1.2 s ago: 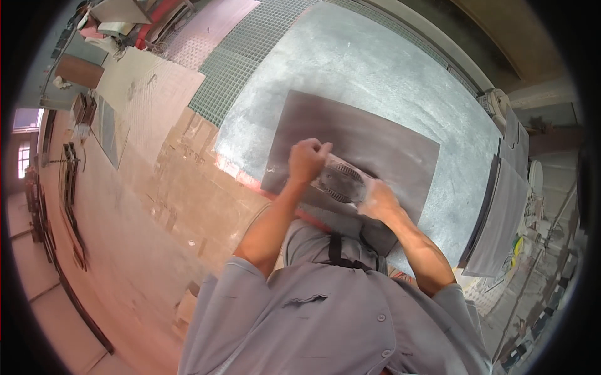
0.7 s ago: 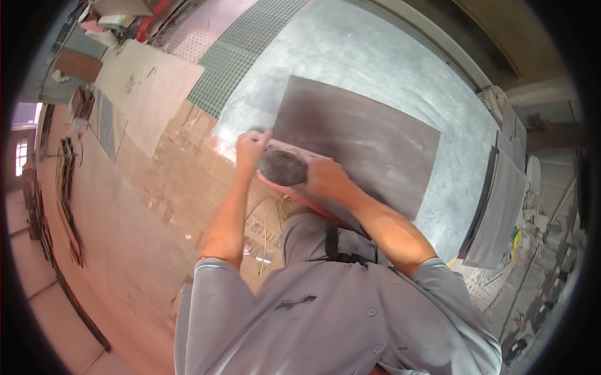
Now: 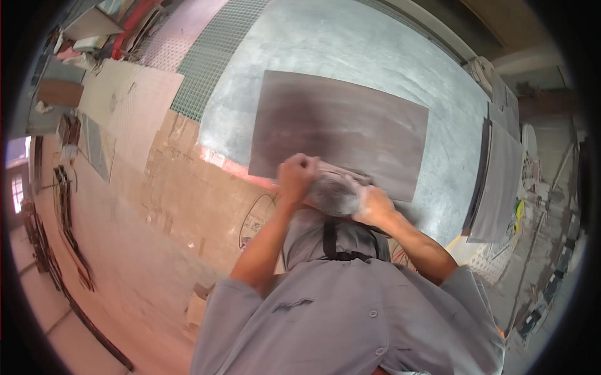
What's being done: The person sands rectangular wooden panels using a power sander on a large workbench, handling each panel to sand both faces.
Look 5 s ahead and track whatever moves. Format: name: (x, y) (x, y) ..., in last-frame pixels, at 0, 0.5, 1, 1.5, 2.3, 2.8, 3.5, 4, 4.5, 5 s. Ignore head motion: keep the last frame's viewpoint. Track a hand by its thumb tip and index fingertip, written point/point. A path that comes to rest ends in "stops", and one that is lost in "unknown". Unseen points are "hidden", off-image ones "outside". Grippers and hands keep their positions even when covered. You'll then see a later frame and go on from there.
handheld power sander: (333, 195) (288, 169) (420, 190) (325, 159) (362, 139) (396, 130) (303, 107) (424, 105) (296, 104) (335, 75)
left hand: (313, 158)/(308, 165) (281, 129)/(275, 139) (417, 157)/(407, 158) (313, 123)/(305, 130) (361, 102)/(349, 105) (387, 100)/(376, 103) (294, 76)/(287, 87) (412, 79)/(402, 82) (282, 79)/(280, 88) (324, 54)/(314, 62)
right hand: (357, 214)/(347, 175) (298, 195)/(316, 156) (422, 209)/(425, 197) (349, 181)/(346, 142) (375, 163)/(381, 134) (412, 154)/(410, 144) (334, 121)/(332, 104) (434, 125)/(433, 118) (329, 115)/(329, 107) (364, 91)/(354, 75)

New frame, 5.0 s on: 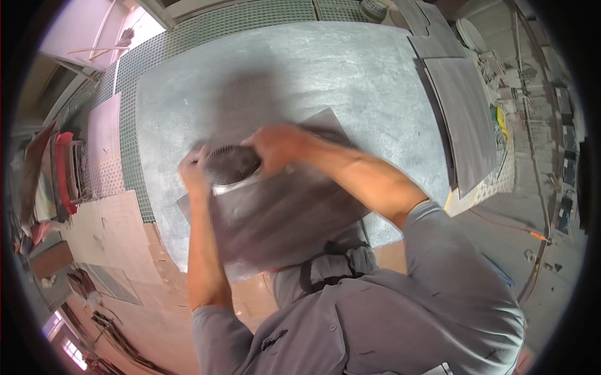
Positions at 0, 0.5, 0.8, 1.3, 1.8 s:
handheld power sander: (231, 165) (345, 136) (328, 152) (209, 275) (303, 222)
left hand: (208, 147)/(207, 158) (322, 110)/(312, 121) (294, 133)/(287, 145) (186, 257)/(191, 265) (273, 203)/(269, 210)
right hand: (265, 168)/(246, 155) (370, 148)/(366, 137) (350, 160)/(345, 150) (232, 268)/(217, 252) (329, 226)/(310, 202)

